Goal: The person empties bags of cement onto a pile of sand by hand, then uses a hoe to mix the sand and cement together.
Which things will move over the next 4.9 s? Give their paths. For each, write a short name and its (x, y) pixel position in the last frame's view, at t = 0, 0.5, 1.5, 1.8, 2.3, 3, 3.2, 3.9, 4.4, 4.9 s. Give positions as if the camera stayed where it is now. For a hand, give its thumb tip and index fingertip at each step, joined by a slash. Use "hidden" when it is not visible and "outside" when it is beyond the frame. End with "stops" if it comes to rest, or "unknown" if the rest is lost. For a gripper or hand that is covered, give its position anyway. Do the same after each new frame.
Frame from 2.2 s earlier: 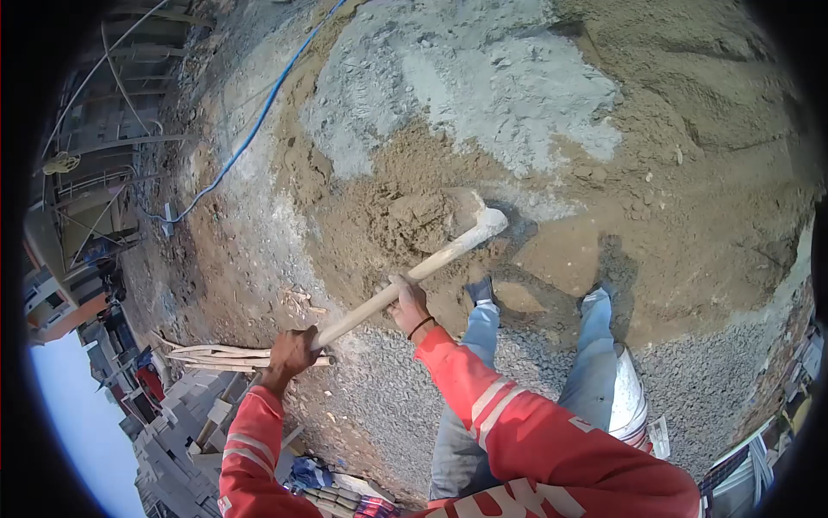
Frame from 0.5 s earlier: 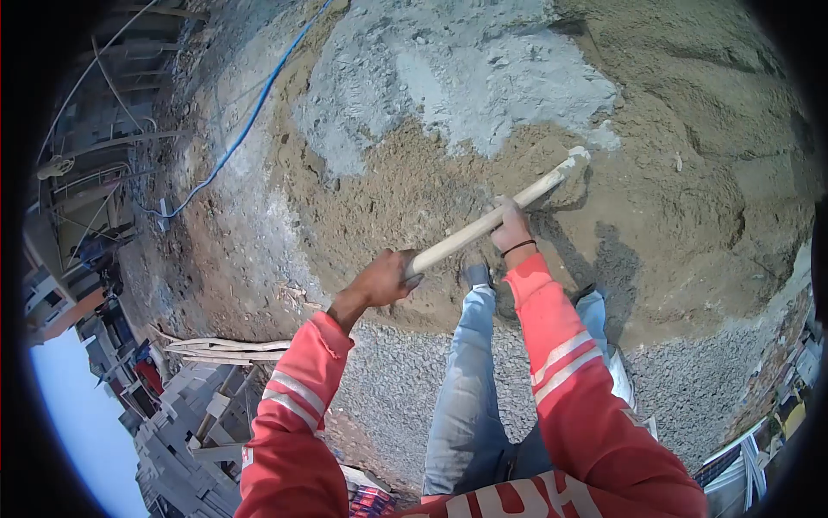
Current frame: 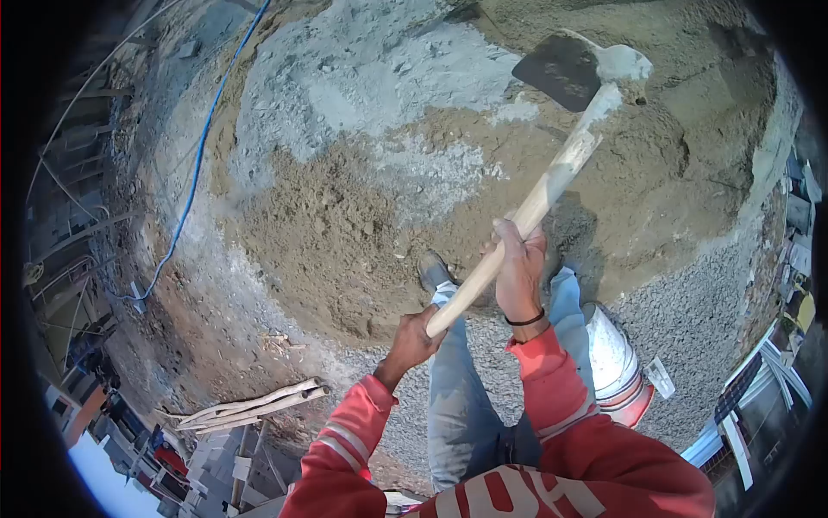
hoe with wooden handle: (550, 188) (620, 215) (592, 286) (751, 317) (659, 244) (566, 278) (533, 294) (796, 265) (705, 241) (688, 234)
left hand: (445, 325)/(439, 314) (599, 275)/(590, 269) (495, 378)/(486, 365) (687, 319)/(686, 307) (646, 269)/(640, 259) (453, 369)/(449, 343) (405, 425)/(393, 407) (764, 274)/(762, 263) (695, 278)/(688, 269) (679, 238)/(674, 236)
right hand: (500, 219)/(506, 217) (604, 232)/(605, 237) (589, 285)/(587, 287) (742, 305)/(742, 304) (640, 243)/(636, 244) (585, 238)/(571, 243) (545, 256)/(529, 258) (783, 256)/(781, 259) (689, 242)/(686, 246) (688, 221)/(679, 223)

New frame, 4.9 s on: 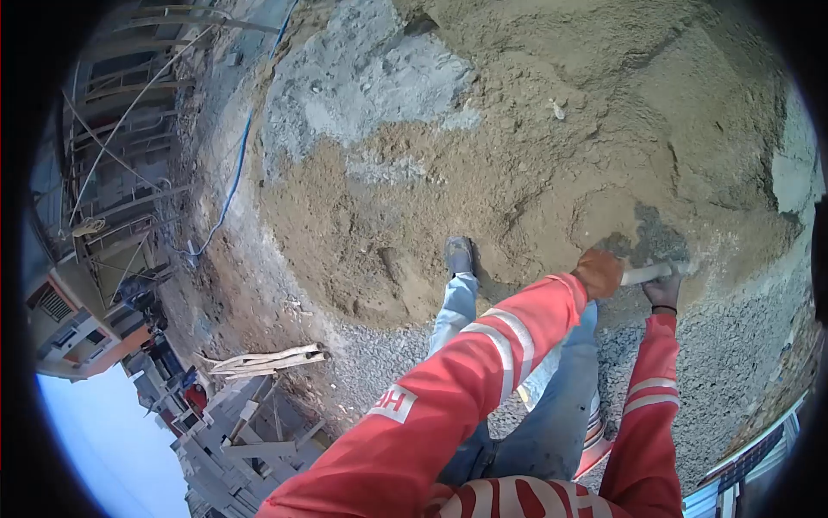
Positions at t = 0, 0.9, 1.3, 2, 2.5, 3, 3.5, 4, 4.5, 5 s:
hoe with wooden handle: (649, 273) (539, 311) (807, 354) (710, 276) (428, 213) (358, 260) (795, 369) (732, 310) (641, 288) (441, 253)
left hand: (608, 276)/(604, 273) (438, 358)/(440, 339) (745, 361)/(743, 342) (669, 304)/(660, 287) (351, 236)/(352, 224) (278, 309)/(278, 301) (724, 383)/(725, 368) (684, 347)/(679, 328) (596, 334)/(585, 317) (359, 286)/(358, 273)
right hand: (667, 255)/(655, 256) (559, 287)/(555, 289) (796, 335)/(794, 342) (694, 266)/(688, 269) (465, 195)/(460, 198) (346, 256)/(346, 257) (782, 357)/(780, 359) (714, 310)/(715, 317) (608, 288)/(609, 291) (490, 220)/(485, 225)

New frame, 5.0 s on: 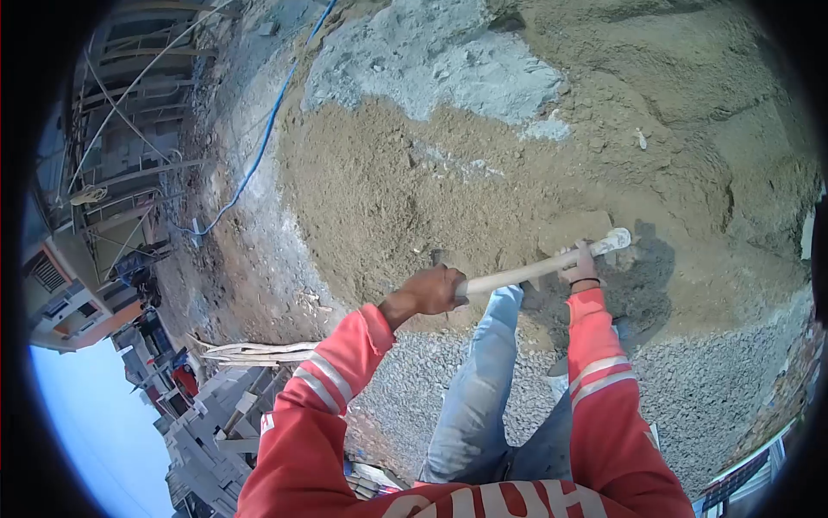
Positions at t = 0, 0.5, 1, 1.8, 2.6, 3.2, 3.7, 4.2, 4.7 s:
hoe with wooden handle: (543, 268) (496, 290) (794, 370) (657, 305) (470, 323) (674, 368) (498, 300) (447, 299) (679, 353)
left hand: (464, 299)/(460, 283) (391, 350)/(383, 337) (755, 370)/(754, 360) (616, 328)/(610, 313) (363, 371)/(357, 355) (624, 373)/(624, 355) (406, 316)/(406, 301) (335, 326)/(335, 317) (625, 360)/(633, 350)
right hand: (580, 238)/(572, 241) (515, 266)/(506, 266) (782, 356)/(780, 357) (637, 296)/(632, 299) (499, 296)/(490, 294) (654, 350)/(649, 351) (494, 281)/(488, 283) (427, 293)/(424, 291) (666, 340)/(660, 341)

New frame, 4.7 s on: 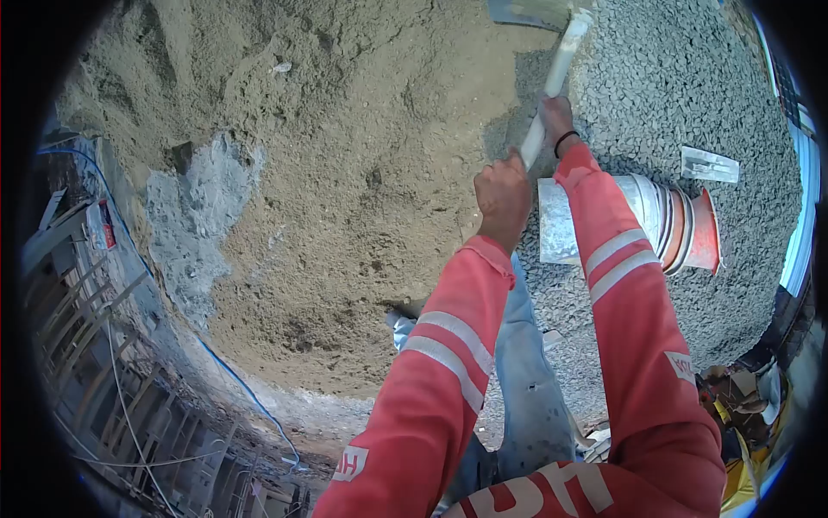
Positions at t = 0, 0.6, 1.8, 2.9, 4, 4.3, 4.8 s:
hoe with wooden handle: (556, 80) (462, 229) (422, 83) (309, 416) (463, 169) (443, 270) (363, 360)
left hand: (516, 179)/(506, 160) (408, 321)/(404, 307) (465, 191)/(459, 180) (316, 480)/(311, 470) (494, 252)/(495, 250) (476, 343)/(478, 340) (367, 450)/(365, 448)
right hand: (534, 95)/(534, 104) (444, 231)/(445, 236) (424, 122)/(441, 107) (306, 380)/(311, 385) (465, 217)/(482, 193) (447, 313)/(466, 289) (357, 348)/(366, 349)

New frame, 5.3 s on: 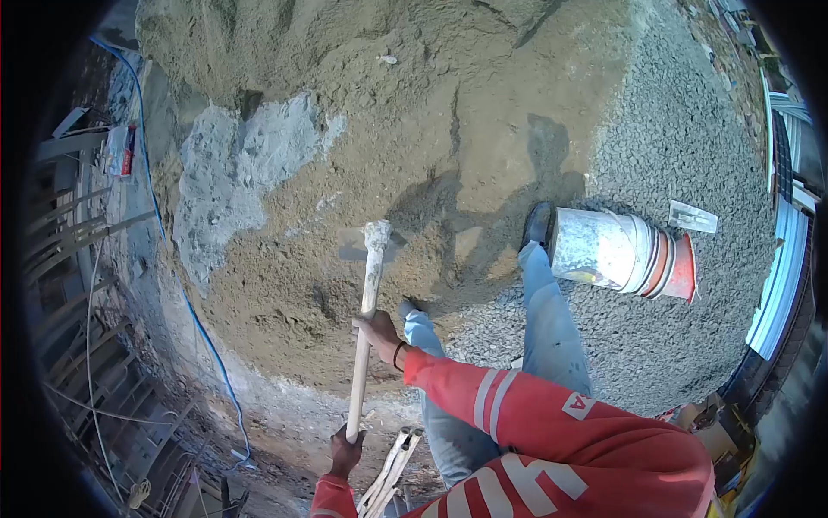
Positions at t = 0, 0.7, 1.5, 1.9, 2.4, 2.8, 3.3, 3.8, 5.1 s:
hoe with wooden handle: (369, 300) (574, 129) (458, 267) (386, 333) (272, 231) outside (248, 20) (265, 149) (277, 176)
left hand: (365, 429)/(358, 427) (581, 193)/(572, 197) (461, 327)/(444, 329) (361, 419)/(351, 409) (329, 370)/(325, 368) outside (293, 63)/(286, 79) (305, 218)/(302, 219) (309, 239)/(313, 247)
right hand: (352, 314)/(355, 316) (563, 142)/(569, 144) (449, 274)/(452, 280) (390, 290)/(392, 297) (246, 256)/(255, 254) outside (250, 45)/(262, 36) (272, 186)/(279, 179) (286, 198)/(295, 186)

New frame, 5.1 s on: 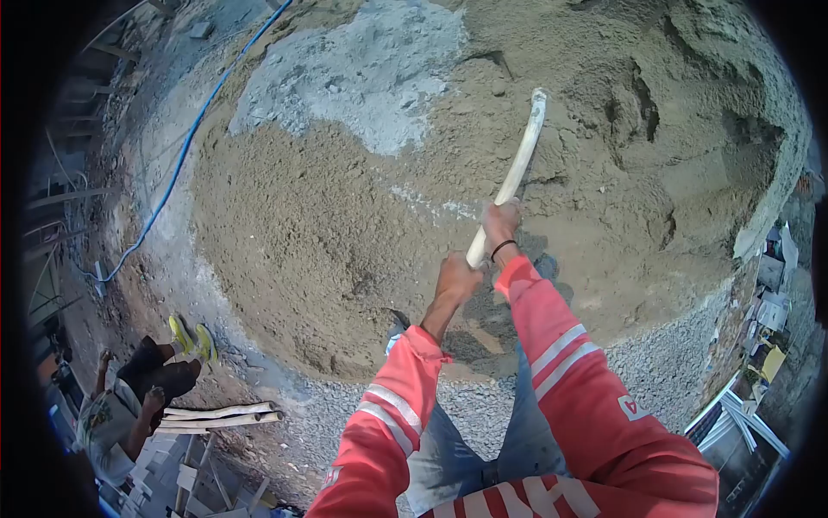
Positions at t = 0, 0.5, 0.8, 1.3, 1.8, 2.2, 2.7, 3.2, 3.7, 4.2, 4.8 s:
hoe with wooden handle: (512, 181) (573, 74) (645, 108) (594, 178) (461, 210) (650, 134) (606, 222) (463, 259) (664, 187) (601, 267) (396, 301)
left hand: (486, 264)/(471, 266) (562, 218)/(550, 213) (651, 198)/(640, 197) (573, 237)/(555, 234) (405, 336)/(399, 330) (652, 216)/(642, 215) (605, 264)/(600, 270) (400, 380)/(391, 369) (640, 260)/(635, 251) (594, 310)/(581, 309) (315, 414)/(307, 402)
right hand: (489, 200)/(500, 199) (563, 132)/(577, 129) (636, 134)/(646, 132) (585, 166)/(580, 172) (424, 238)/(440, 235) (639, 159)/(648, 156) (597, 213)/(591, 217) (434, 269)/(439, 271) (651, 211)/(661, 210) (587, 268)/(583, 271) (361, 310)/(369, 316)

